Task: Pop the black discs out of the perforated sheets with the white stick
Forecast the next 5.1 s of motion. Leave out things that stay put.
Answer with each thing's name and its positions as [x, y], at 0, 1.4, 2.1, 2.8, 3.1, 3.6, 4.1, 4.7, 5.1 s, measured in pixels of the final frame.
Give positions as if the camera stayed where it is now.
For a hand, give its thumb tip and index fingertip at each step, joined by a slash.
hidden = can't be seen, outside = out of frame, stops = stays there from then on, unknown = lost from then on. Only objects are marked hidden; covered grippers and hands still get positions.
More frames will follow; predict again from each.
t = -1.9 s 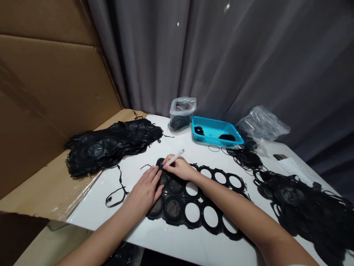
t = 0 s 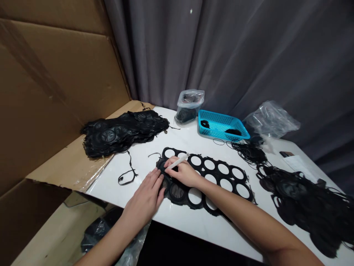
white stick: [177, 162] [195, 165] [185, 184] [196, 184] [194, 185] [208, 166] [175, 179] [172, 186] [217, 152]
black disc: [177, 191] [177, 191] [177, 191] [179, 190] [178, 192] [189, 173] hidden hidden hidden
black disc: [162, 185] [162, 185] [162, 185] [162, 185] [162, 185] [162, 185] [158, 186] [157, 187] [192, 160]
left hand: [164, 189]/[165, 176] [174, 190]/[179, 178] [173, 190]/[179, 178] [173, 218]/[178, 203] [172, 218]/[177, 203] [172, 215]/[178, 204] [156, 212]/[161, 198] [155, 212]/[162, 199] [154, 208]/[161, 199]
right hand: [166, 170]/[169, 172] [183, 172]/[185, 174] [183, 171]/[181, 175] [182, 193]/[184, 197] [180, 194]/[183, 197] [196, 170]/[194, 174] [162, 188]/[161, 191] [160, 194]/[160, 197] [197, 154]/[205, 159]

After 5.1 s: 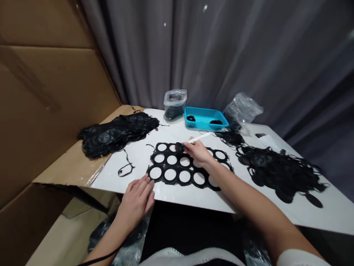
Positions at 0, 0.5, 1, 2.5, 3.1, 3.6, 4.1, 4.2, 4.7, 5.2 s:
white stick: [198, 138] [324, 167] [256, 185] [243, 164] [261, 154] [258, 155] [261, 153] [259, 155] [246, 159] [244, 163]
left hand: [152, 190]/[157, 183] [187, 182]/[189, 175] [224, 194]/[230, 185] [225, 184]/[226, 171] [224, 183]/[226, 171] [223, 182]/[227, 171] [233, 158]/[228, 154] [233, 155]/[229, 152] [220, 176]/[223, 168] [219, 177]/[224, 168]
right hand: [182, 142]/[190, 146] [298, 160]/[294, 162] [239, 181]/[241, 186] [231, 164]/[231, 167] [244, 152]/[248, 155] [242, 152]/[242, 154] [247, 154]/[248, 157] [246, 159]/[247, 160] [231, 160]/[234, 162] [229, 162]/[231, 166]

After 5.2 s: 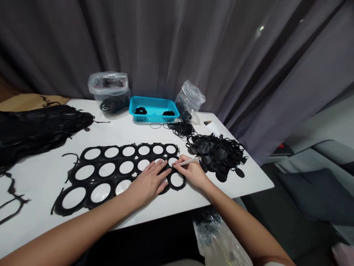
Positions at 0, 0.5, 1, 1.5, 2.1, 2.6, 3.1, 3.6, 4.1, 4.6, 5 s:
white stick: [188, 162] [192, 140] [182, 145] [178, 156] [172, 138] [168, 146] [175, 130] [174, 160] [172, 165] [187, 134] [180, 152]
left hand: [167, 182]/[172, 170] [165, 183]/[171, 171] [170, 179]/[172, 165] [170, 180]/[173, 166] [157, 176]/[158, 162] [158, 177]/[158, 162] [156, 176]/[158, 162] [155, 192]/[157, 174] [154, 191]/[157, 174] [153, 191]/[157, 175] [158, 171]/[157, 150]
right hand: [174, 164]/[176, 167] [189, 142]/[187, 146] [171, 151]/[174, 153] [171, 154]/[170, 156] [162, 144]/[166, 146] [157, 152]/[158, 154] [173, 132]/[172, 134] [160, 167]/[162, 169] [160, 169]/[161, 172] [180, 136]/[180, 139] [163, 162]/[170, 163]

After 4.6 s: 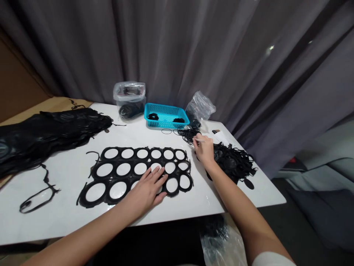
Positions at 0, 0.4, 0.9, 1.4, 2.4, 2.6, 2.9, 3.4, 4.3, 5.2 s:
white stick: [199, 140] [194, 157] [193, 170] [191, 186] [190, 159] [173, 181] [173, 184] [160, 190] [168, 166] [177, 144]
bunch of thin black rubber rings: hidden [176, 168] [178, 178] hidden hidden hidden hidden hidden hidden [160, 154]
left hand: [165, 192]/[168, 177] [173, 173]/[172, 153] [174, 168]/[176, 154] [170, 215]/[174, 197] [165, 220]/[167, 200] [158, 223]/[158, 201] [158, 222]/[156, 201] [157, 222]/[157, 202] [155, 193]/[155, 179] [151, 179]/[154, 169]
right hand: [192, 142]/[191, 145] [178, 165]/[184, 166] [186, 176]/[188, 174] [176, 192]/[180, 196] [179, 164]/[185, 168] [160, 190]/[166, 194] [158, 193]/[164, 197] [164, 186]/[162, 187] [157, 173]/[163, 175] [162, 150]/[169, 152]

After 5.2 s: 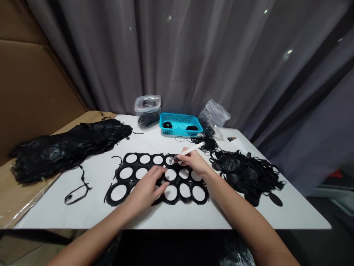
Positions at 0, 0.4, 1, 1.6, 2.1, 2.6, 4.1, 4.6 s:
white stick: [191, 149] [188, 156] [194, 149] [192, 150] [191, 151] [193, 150] [177, 163] [172, 149]
bunch of thin black rubber rings: [175, 159] [173, 166] [182, 155] [175, 154] [177, 153] [178, 153] hidden hidden
left hand: [167, 182]/[169, 172] [172, 166]/[174, 149] [166, 167]/[169, 161] [170, 156]/[169, 155] [176, 148]/[172, 149] [174, 144]/[170, 148] [168, 180]/[171, 167] [158, 181]/[158, 167]
right hand: [177, 155]/[184, 157] [176, 162]/[181, 163] [180, 151]/[183, 152] [181, 149]/[184, 151] [185, 152]/[189, 155] [185, 151]/[189, 154] [174, 158]/[174, 162] [164, 157]/[168, 158]

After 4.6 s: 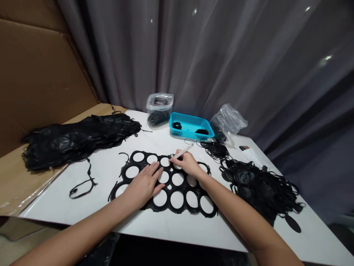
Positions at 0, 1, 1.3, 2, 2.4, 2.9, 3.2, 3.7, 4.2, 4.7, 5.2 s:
white stick: [182, 152] [173, 157] [180, 139] [162, 154] [162, 158] [162, 160] [159, 167] [158, 142] [149, 155] [146, 151] [163, 139]
bunch of thin black rubber rings: hidden hidden [172, 151] hidden hidden hidden hidden hidden hidden hidden [146, 152]
left hand: [165, 183]/[166, 169] [162, 186]/[164, 171] [158, 184]/[159, 169] [151, 183]/[151, 169] [152, 183]/[152, 169] [151, 184]/[152, 169] [151, 184]/[152, 170] [144, 180]/[141, 167] [140, 182]/[138, 168] [140, 182]/[138, 169] [134, 166]/[136, 151]
right hand: [172, 159]/[176, 161] [173, 155]/[171, 158] [176, 141]/[177, 143] [151, 161]/[157, 163] [151, 164]/[153, 166] [152, 166]/[153, 168] [156, 161]/[154, 165] [149, 149]/[154, 150] [137, 162]/[141, 164] [147, 150]/[145, 153] [148, 149]/[154, 149]

